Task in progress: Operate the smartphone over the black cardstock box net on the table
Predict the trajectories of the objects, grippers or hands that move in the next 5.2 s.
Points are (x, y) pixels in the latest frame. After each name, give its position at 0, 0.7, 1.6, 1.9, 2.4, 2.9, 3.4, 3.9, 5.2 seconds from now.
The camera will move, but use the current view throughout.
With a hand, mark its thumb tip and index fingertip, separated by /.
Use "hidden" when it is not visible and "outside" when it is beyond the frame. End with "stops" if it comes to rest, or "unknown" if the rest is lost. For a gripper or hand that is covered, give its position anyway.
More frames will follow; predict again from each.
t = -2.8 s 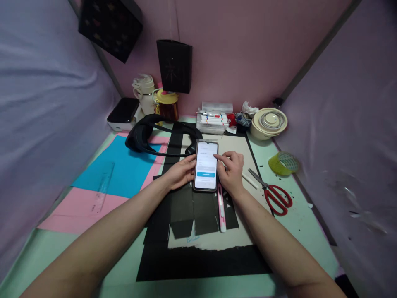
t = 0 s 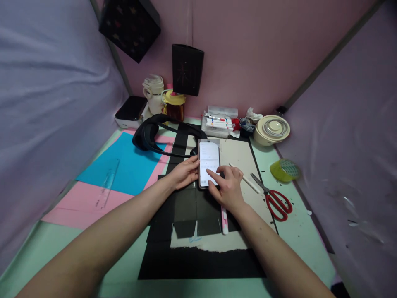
right hand: (210, 180)/(206, 172) (213, 178)/(210, 172) (217, 180)/(213, 179) (213, 182)/(210, 175) (204, 184)/(202, 170) (207, 184)/(205, 174) (207, 182)/(206, 172) (209, 183)/(206, 177) (214, 184)/(216, 191)

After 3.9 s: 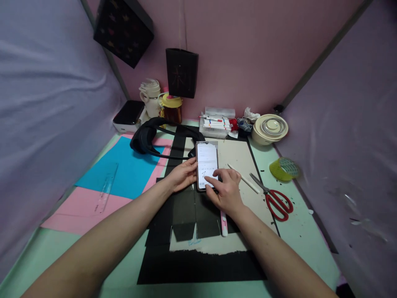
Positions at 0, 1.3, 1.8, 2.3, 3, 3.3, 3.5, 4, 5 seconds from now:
right hand: (207, 184)/(204, 179) (212, 186)/(214, 192) (213, 184)/(211, 183) (213, 183)/(210, 180) (215, 175)/(215, 163) (218, 171)/(219, 160) (216, 172)/(217, 159) (216, 173)/(218, 159) (215, 182)/(210, 180)

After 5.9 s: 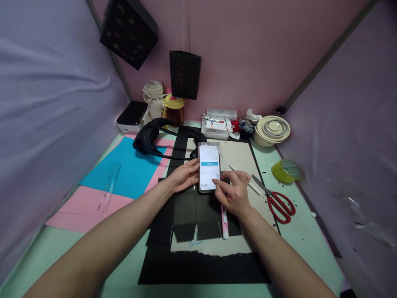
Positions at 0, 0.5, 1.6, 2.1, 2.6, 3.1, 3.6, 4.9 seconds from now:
right hand: (218, 184)/(213, 182) (219, 185)/(213, 182) (217, 184)/(211, 181) (216, 184)/(211, 181) (216, 188)/(210, 188) (215, 180)/(216, 166) (225, 176)/(224, 167) (228, 176)/(225, 170)

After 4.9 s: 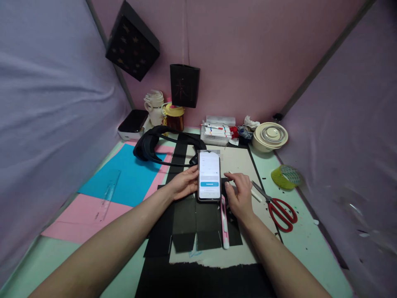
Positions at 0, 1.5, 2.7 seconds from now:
black smartphone: (209, 175) (208, 172) (143, 220)
left hand: (202, 172)/(207, 165) (199, 170)/(204, 162) (126, 220)/(139, 205)

